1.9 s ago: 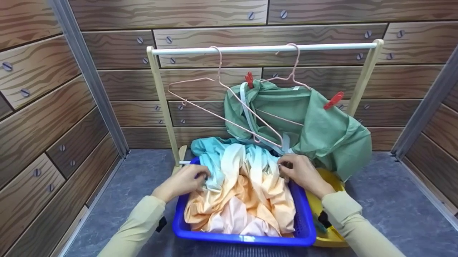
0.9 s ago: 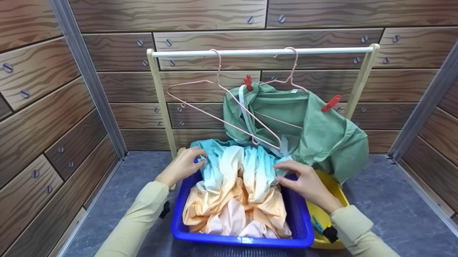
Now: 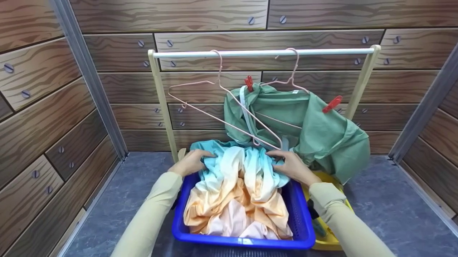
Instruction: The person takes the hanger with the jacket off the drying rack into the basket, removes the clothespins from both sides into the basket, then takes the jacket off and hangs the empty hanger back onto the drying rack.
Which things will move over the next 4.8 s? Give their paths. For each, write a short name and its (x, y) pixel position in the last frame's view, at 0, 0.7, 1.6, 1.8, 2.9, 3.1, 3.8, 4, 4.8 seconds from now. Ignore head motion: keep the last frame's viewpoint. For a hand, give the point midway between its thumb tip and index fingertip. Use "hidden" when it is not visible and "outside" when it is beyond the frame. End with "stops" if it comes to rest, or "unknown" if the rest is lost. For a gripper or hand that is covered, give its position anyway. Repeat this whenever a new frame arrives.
left hand: (217, 163) (210, 160) (214, 157) (217, 163) (216, 217) (214, 208) (218, 165) (221, 162) (223, 164)
right hand: (274, 163) (277, 163) (279, 169) (278, 175) (274, 218) (276, 208) (273, 166) (270, 164) (267, 166)

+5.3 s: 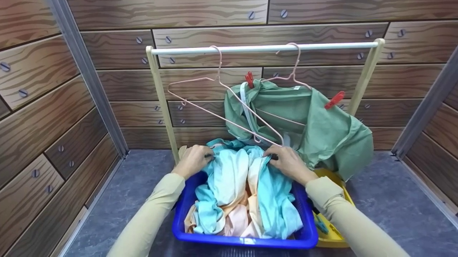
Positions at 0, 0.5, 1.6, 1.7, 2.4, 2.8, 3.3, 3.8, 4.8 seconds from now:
left hand: (221, 160) (218, 155) (209, 146) (208, 146) (206, 140) (222, 153) (230, 181) (221, 205) (217, 165)
right hand: (272, 161) (277, 157) (284, 154) (285, 154) (284, 160) (285, 168) (285, 183) (282, 199) (276, 164)

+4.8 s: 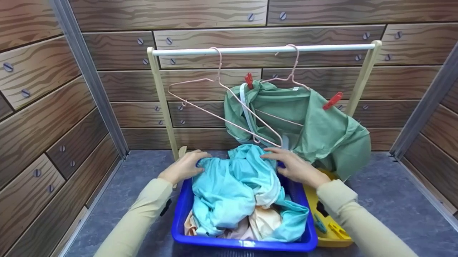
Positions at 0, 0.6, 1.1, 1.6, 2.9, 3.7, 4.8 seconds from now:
left hand: (216, 165) (219, 164) (218, 164) (216, 163) (212, 164) (211, 186) (211, 185)
right hand: (275, 164) (267, 162) (270, 162) (272, 161) (284, 169) (283, 187) (287, 182)

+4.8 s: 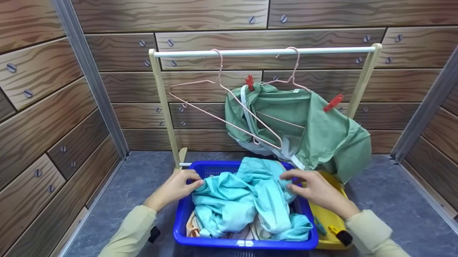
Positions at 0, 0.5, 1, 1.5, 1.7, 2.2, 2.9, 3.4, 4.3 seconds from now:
left hand: (211, 187) (212, 193) (211, 194) (211, 195) (211, 195) (212, 195) (214, 209) (213, 207) (213, 203)
right hand: (287, 184) (278, 167) (275, 167) (277, 164) (280, 164) (286, 194) (293, 217) (289, 202) (291, 198)

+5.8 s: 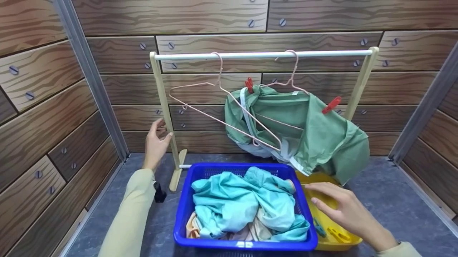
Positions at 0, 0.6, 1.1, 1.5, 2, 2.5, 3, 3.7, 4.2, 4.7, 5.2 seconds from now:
green jacket with white trim: (303, 133) (303, 133) (303, 133) (303, 133) (302, 133) (306, 128) (315, 122) (319, 133) (320, 138) (325, 143) (332, 146)
pink wire hanger: (291, 87) (291, 87) (291, 87) (291, 87) (291, 87) (296, 82) (308, 74) (317, 87) (320, 94) (324, 100) (331, 105)
left hand: (177, 130) (175, 128) (176, 128) (176, 128) (176, 129) (176, 129) (175, 126) (252, 97) (262, 105) (266, 115) (270, 120)
right hand: (312, 195) (327, 176) (342, 139) (344, 122) (343, 121) (351, 114) (367, 108) (376, 120) (381, 125) (386, 129) (397, 138)

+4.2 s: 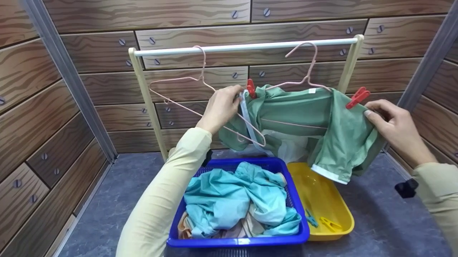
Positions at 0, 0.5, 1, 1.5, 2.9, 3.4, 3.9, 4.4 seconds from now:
green jacket with white trim: (308, 130) (313, 135) (320, 138) (339, 158) (300, 157) (281, 156) (261, 163) (256, 162)
pink wire hanger: (306, 85) (311, 91) (318, 96) (341, 123) (286, 168) (267, 163) (243, 149) (236, 145)
left hand: (249, 99) (254, 109) (259, 114) (276, 139) (236, 171) (217, 170) (196, 165) (190, 164)
right hand: (368, 114) (373, 118) (384, 126) (394, 144) (354, 167) (336, 167) (318, 164) (314, 163)

